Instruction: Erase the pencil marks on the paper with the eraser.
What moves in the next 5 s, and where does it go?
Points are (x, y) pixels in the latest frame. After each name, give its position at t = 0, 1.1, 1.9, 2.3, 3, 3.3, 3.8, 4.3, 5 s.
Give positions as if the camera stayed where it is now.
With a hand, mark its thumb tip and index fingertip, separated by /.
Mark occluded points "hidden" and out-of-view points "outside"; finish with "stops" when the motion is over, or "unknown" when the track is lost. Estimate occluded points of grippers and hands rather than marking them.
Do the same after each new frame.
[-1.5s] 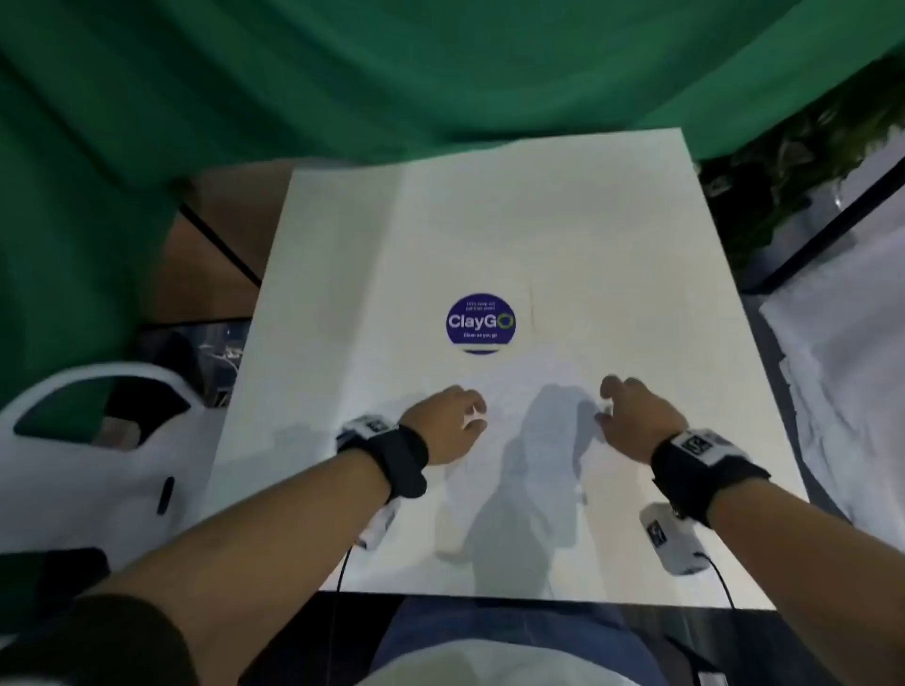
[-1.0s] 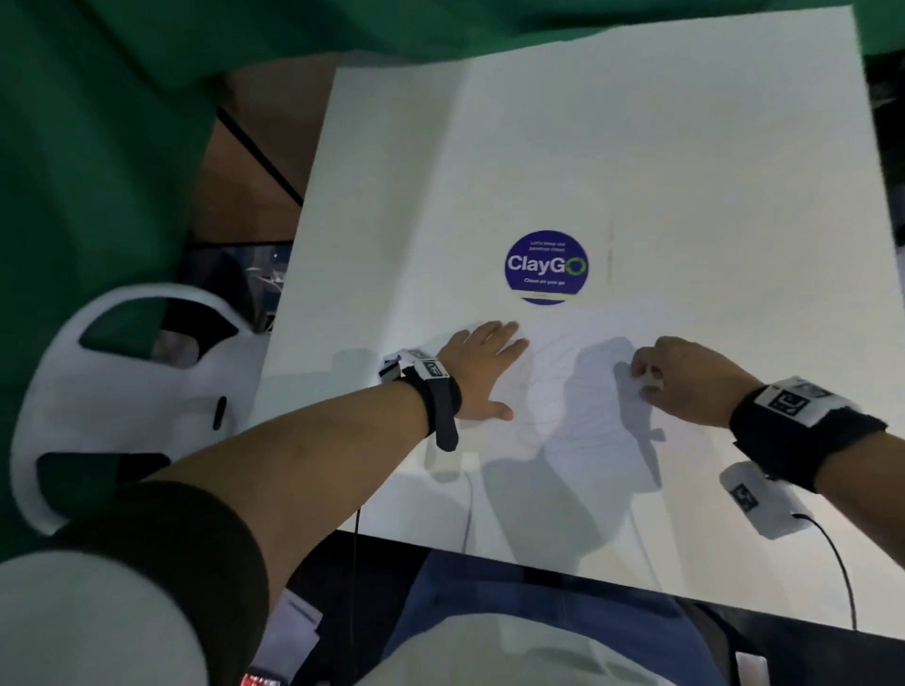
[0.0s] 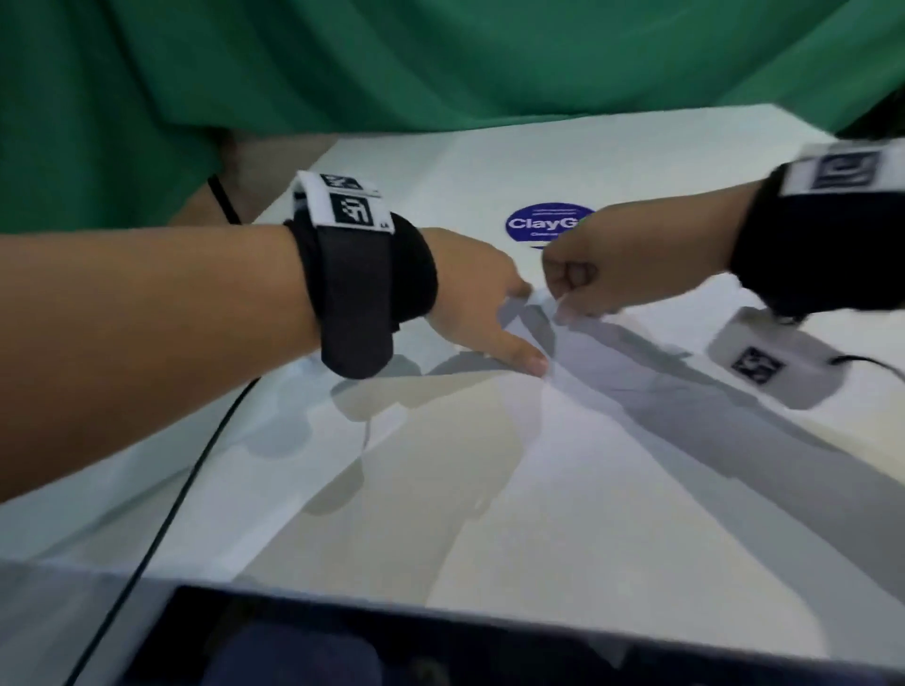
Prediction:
small white eraser: (553, 310) (514, 299) (512, 359) (522, 354) (529, 342) (532, 348) (544, 323) (541, 332) (562, 313)
left hand: (551, 363)/(512, 300) (551, 395)/(505, 286) (554, 401)/(509, 297) (554, 399)/(502, 292) (553, 398)/(506, 287) stops
right hand: (560, 312)/(572, 304) (513, 298)/(526, 299) (521, 356)/(525, 350) (527, 358)/(538, 349) (532, 342)/(550, 331) (533, 349)/(551, 337) (548, 324)/(562, 314) (545, 332)/(563, 325) (568, 318)/(586, 314)

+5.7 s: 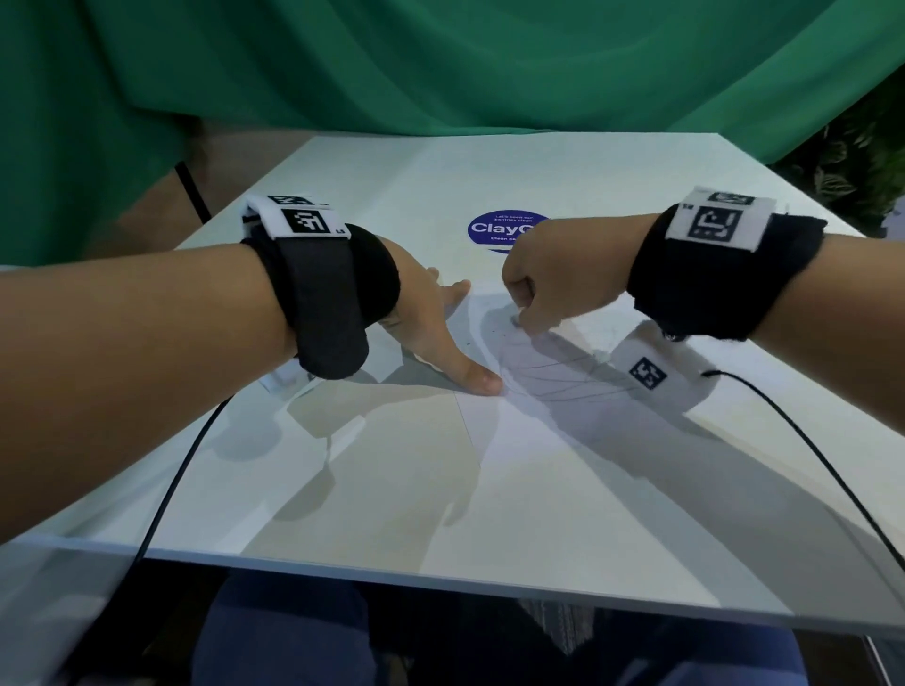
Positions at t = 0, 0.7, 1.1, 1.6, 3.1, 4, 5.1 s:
small white eraser: (516, 320) (490, 343) (482, 344) (481, 332) (508, 326) (515, 352) (531, 344)
left hand: (503, 382)/(465, 276) (506, 384)/(463, 282) (505, 378)/(477, 293) (504, 376)/(464, 290) (507, 377)/(467, 270) stops
right hand: (522, 323)/(539, 320) (497, 339)/(514, 331) (486, 345)/(495, 335) (479, 330)/(493, 321) (517, 335)/(534, 330) (523, 350)/(543, 342) (535, 341)/(555, 332)

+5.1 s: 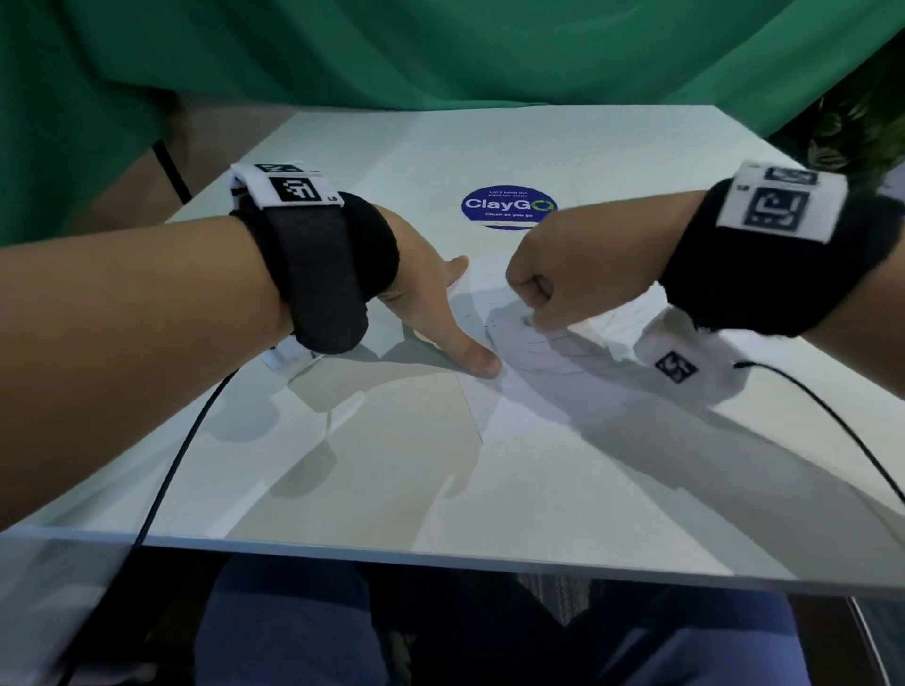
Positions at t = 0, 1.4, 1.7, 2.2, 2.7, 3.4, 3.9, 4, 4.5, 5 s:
small white eraser: (529, 321) (493, 320) (478, 316) (487, 300) (569, 287) stops
left hand: (504, 358)/(461, 246) (503, 359)/(465, 254) (502, 359)/(459, 270) (500, 356)/(459, 254) (541, 322)/(490, 221) (571, 372)/(536, 282) (567, 404)/(533, 305) (570, 427)/(540, 325) (517, 380)/(475, 300) (537, 339)/(483, 275)
right hand: (533, 318)/(554, 308) (502, 318)/(521, 308) (488, 313)/(506, 306) (491, 296)/(512, 295) (577, 291)/(595, 281) stops

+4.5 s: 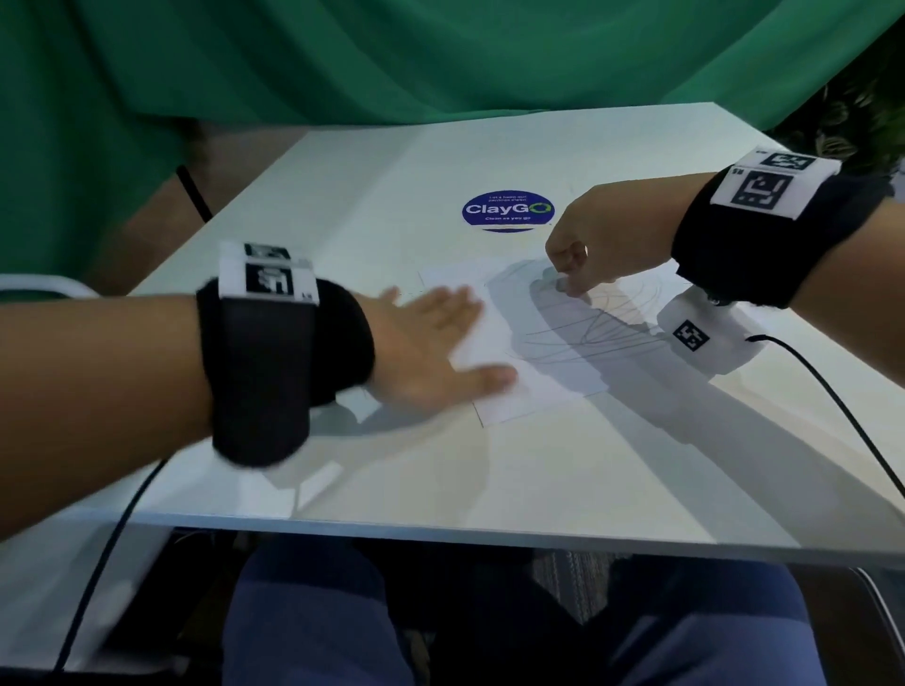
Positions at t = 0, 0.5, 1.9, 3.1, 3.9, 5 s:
small white eraser: (561, 284) (562, 284) (555, 285) (543, 276) (538, 281) (552, 284)
left hand: (510, 370)/(473, 299) (530, 333)/(480, 276) (539, 359)/(539, 262) (542, 367)/(536, 265) stops
right hand: (561, 286)/(587, 277) (564, 289)/(586, 275) (559, 285)/(568, 283) (543, 281)/(559, 278) (551, 279)/(559, 279) (554, 287)/(572, 280)

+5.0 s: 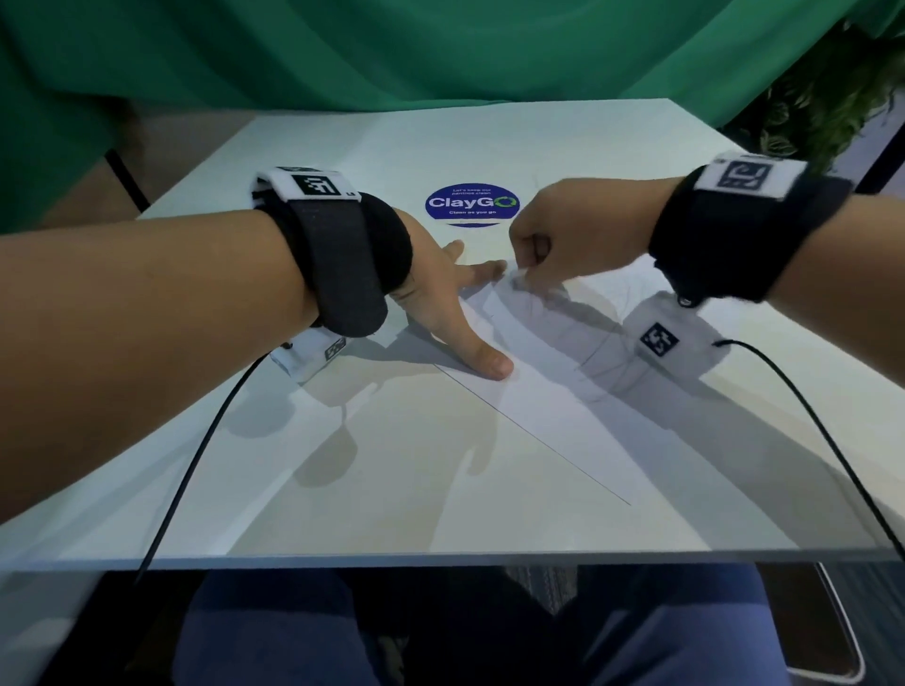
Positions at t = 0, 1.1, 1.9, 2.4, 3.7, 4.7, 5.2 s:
small white eraser: (520, 281) (505, 303) (476, 308) (478, 312) (515, 273) (523, 269) (525, 318)
left hand: (519, 370)/(502, 258) (512, 373)/(498, 266) (510, 369)/(492, 283) (506, 371)/(492, 283) (506, 367)/(492, 261) (538, 356)/(514, 253) (543, 355)/(516, 259)
right hand: (522, 285)/(541, 278) (504, 303)/(524, 295) (486, 304)/(500, 299) (486, 309)/(498, 303) (518, 274)/(539, 271) (523, 274)/(538, 269) (528, 317)/(541, 306)

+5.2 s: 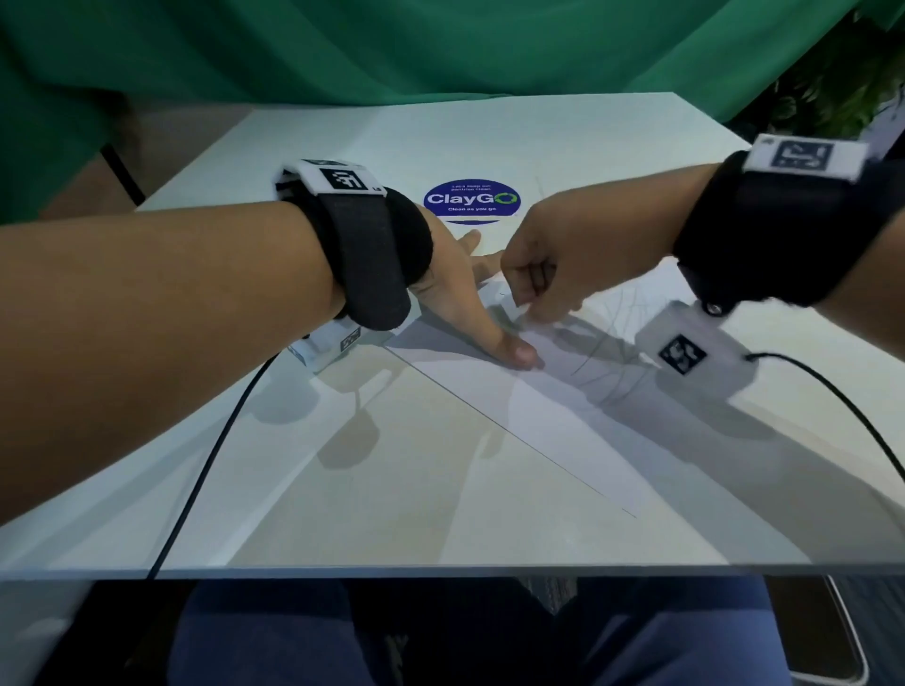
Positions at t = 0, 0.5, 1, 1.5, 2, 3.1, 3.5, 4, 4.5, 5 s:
small white eraser: (525, 318) (525, 267) (523, 299) (519, 270) (514, 286) (584, 272) stops
left hand: (543, 358)/(516, 257) (537, 361)/(514, 252) (535, 363)/(513, 255) (535, 359)/(519, 251) (534, 360)/(515, 251) (580, 391)/(536, 295) (581, 436)/(539, 326) (553, 443)/(535, 323) (533, 444)/(513, 322) (494, 486)/(493, 354)
right hand: (528, 317)/(541, 306) (526, 275)/(543, 266) (535, 296)/(545, 285) (535, 273)/(545, 268) (526, 282)/(541, 279) (583, 287)/(600, 271) (582, 286)/(603, 273) (582, 286)/(603, 274) (582, 286)/(605, 270) (580, 281)/(605, 266)

